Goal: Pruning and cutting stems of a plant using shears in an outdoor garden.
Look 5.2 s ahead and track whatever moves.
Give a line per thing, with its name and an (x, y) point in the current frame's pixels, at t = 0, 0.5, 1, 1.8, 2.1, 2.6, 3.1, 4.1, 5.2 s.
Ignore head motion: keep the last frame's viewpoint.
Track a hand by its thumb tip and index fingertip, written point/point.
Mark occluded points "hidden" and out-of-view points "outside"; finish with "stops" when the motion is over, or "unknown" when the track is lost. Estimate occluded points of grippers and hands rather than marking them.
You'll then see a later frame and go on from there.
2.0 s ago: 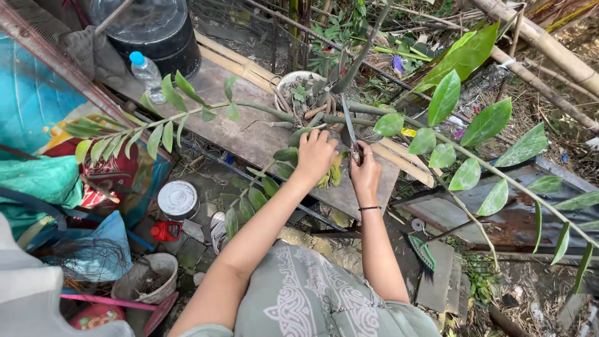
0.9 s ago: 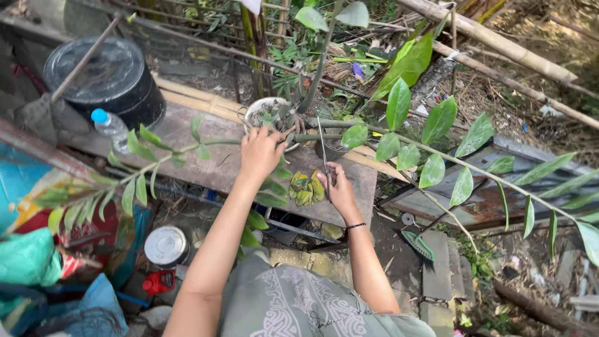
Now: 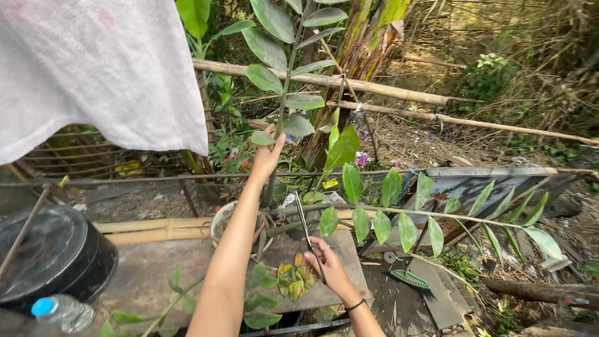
metal shears with dark handles: (309, 240) (306, 238) (318, 223) (327, 235) (342, 235) (346, 233) (346, 235) (284, 266) (324, 285)
tall plant stem with broad dusty leaves: (292, 61) (303, 75) (337, 99) (284, 99) (288, 114) (266, 155) stops
left hand: (284, 137)/(273, 124) (284, 146)/(282, 138) (296, 161)/(295, 152) (281, 165)/(275, 159) (277, 181)/(272, 169) (254, 230)/(247, 223) (239, 268)/(223, 256) (202, 255)/(200, 254) (299, 308)/(293, 288)
right hand: (305, 254)/(304, 240) (304, 253)/(301, 240) (317, 235)/(309, 225) (321, 247)/(321, 234) (333, 244)/(336, 231) (334, 240)/(348, 225) (336, 236)/(348, 220) (284, 284)/(284, 265) (323, 298)/(322, 278)

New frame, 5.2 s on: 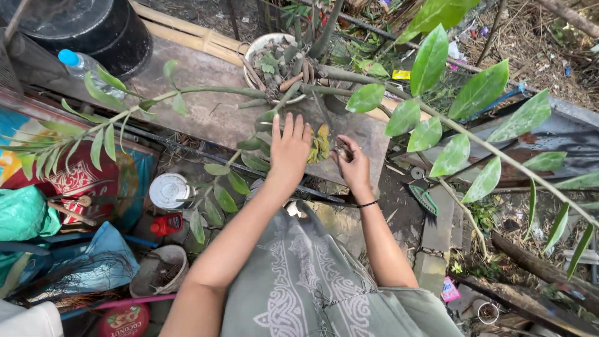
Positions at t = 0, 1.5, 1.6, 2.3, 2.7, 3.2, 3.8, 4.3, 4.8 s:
metal shears with dark handles: (337, 142) (311, 124) (297, 113) (257, 115) (273, 97) (247, 111) (241, 109) (239, 107) (239, 104)
clump of dry brown plant scraps: (345, 154) (327, 144) (314, 131) (275, 128) (299, 119) (262, 126) (255, 124) (257, 127) (255, 120)
left hand: (301, 143)/(305, 123) (230, 117)/(229, 101) (231, 114)/(229, 97) (231, 104)/(225, 98) stops
right hand: (330, 153)/(339, 136) (328, 121)/(303, 131) (309, 107)/(289, 122) (261, 105)/(253, 127) (278, 97)/(274, 116) (248, 98)/(246, 127) (241, 95)/(238, 122) (237, 104)/(242, 126) (239, 90)/(239, 121)

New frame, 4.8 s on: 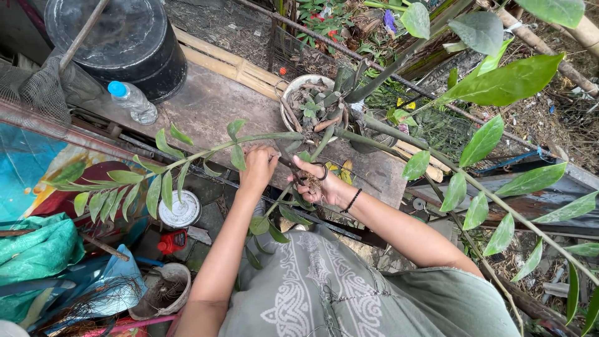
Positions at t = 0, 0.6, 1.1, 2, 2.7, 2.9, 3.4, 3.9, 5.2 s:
metal shears with dark handles: (294, 168) (294, 167) (294, 165) (311, 175) (351, 159) (364, 162) (369, 189) (352, 185) (330, 188)
clump of dry brown plant scraps: (310, 184) (311, 183) (309, 175) (331, 190) (351, 187) hidden hidden hidden (352, 204)
left hand: (275, 159)/(274, 155) (276, 160)/(274, 157) (275, 157)/(274, 155) (273, 152)/(272, 143) (309, 158)/(309, 154) (334, 175)/(334, 172) (353, 211)/(350, 197) (342, 230)/(338, 222) (275, 161)/(275, 150)
right hand: (298, 156)/(292, 182) (298, 157)/(292, 183) (295, 151)/(289, 177) (323, 164)/(309, 194) (341, 175)/(341, 164) (347, 179)/(354, 160) (355, 201)/(363, 188) (352, 198)/(356, 186) (344, 176)/(322, 199)

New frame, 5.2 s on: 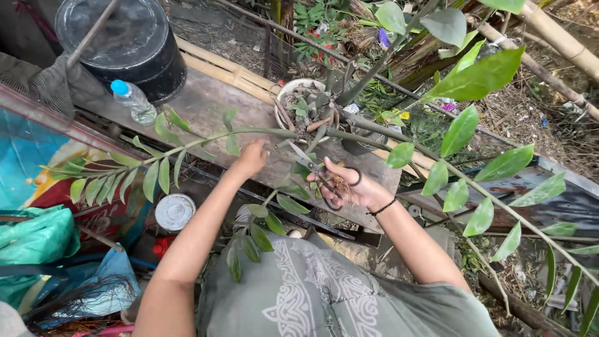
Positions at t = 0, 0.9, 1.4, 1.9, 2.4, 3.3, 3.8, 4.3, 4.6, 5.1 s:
metal shears with dark handles: (316, 169) (297, 164) (294, 165) (294, 163) (295, 165) (362, 178) (382, 199) (349, 183) (326, 165) (310, 158)
clump of dry brown plant scraps: (338, 185) (314, 180) (309, 180) (303, 174) (307, 181) (363, 204) (386, 227) hidden hidden hidden
left hand: (267, 152)/(268, 141) (274, 144)/(273, 142) (272, 143)/(271, 143) (274, 146)/(271, 145) (270, 145)/(269, 140) (338, 167)/(338, 164) (343, 171)/(347, 163) (275, 167)/(267, 154) (266, 162)/(264, 147) (275, 158)/(275, 152)
right hand: (329, 157)/(309, 181) (310, 154)/(293, 176) (307, 155)/(287, 175) (299, 150)/(284, 169) (302, 157)/(287, 175) (353, 183)/(356, 181) (381, 207)/(371, 203) (355, 195)/(354, 177) (339, 180)/(331, 161) (325, 171)/(313, 152)

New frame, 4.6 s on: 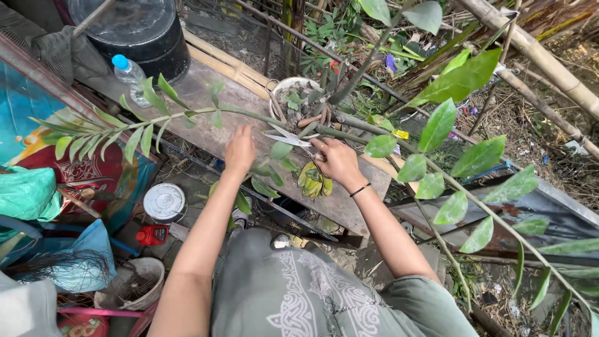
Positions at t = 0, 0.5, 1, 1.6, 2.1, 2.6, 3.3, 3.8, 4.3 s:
metal shears with dark handles: (307, 144) (293, 138) (291, 137) (300, 133) (301, 137) (300, 129) (317, 161) (312, 150) (315, 151)
left hand: (252, 140)/(251, 125) (259, 134)/(260, 129) (261, 136)/(260, 131) (260, 131)/(258, 123) (255, 136)/(257, 123) (254, 140)/(255, 122) (247, 125)/(254, 120) (291, 109)/(284, 93) (281, 109)/(278, 103)
right hand: (318, 160)/(312, 140) (307, 152)/(297, 132) (311, 142)/(295, 129) (316, 139)/(305, 128) (314, 152)/(305, 131) (311, 141)/(306, 122) (310, 166)/(314, 163) (304, 155)/(309, 153) (306, 159)/(312, 160)

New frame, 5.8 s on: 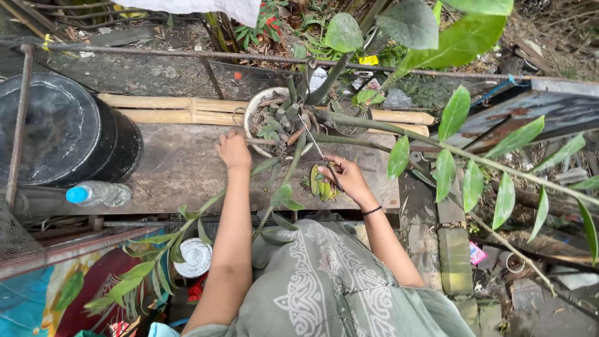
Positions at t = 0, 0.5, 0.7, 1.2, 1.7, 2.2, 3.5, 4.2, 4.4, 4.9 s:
metal shears with dark handles: (325, 160) (352, 173) (368, 187) (365, 186) (342, 155) (324, 136) (326, 99) (325, 90) (325, 87) (326, 85)
left hand: (242, 143)/(244, 139) (335, 177)/(329, 173) (344, 183)/(344, 181) (307, 138)/(299, 139) (273, 119)/(264, 111) (284, 119)/(278, 104) (308, 62)/(306, 58) (310, 58)/(310, 53) stops
right hand: (319, 170)/(321, 158) (350, 186)/(359, 167) (365, 204)/(374, 188) (364, 203)/(367, 187) (339, 172)/(346, 156) (317, 150)/(330, 134) (327, 122)/(339, 103) (322, 109)/(334, 89) (322, 106)/(333, 85) (322, 104)/(335, 84)

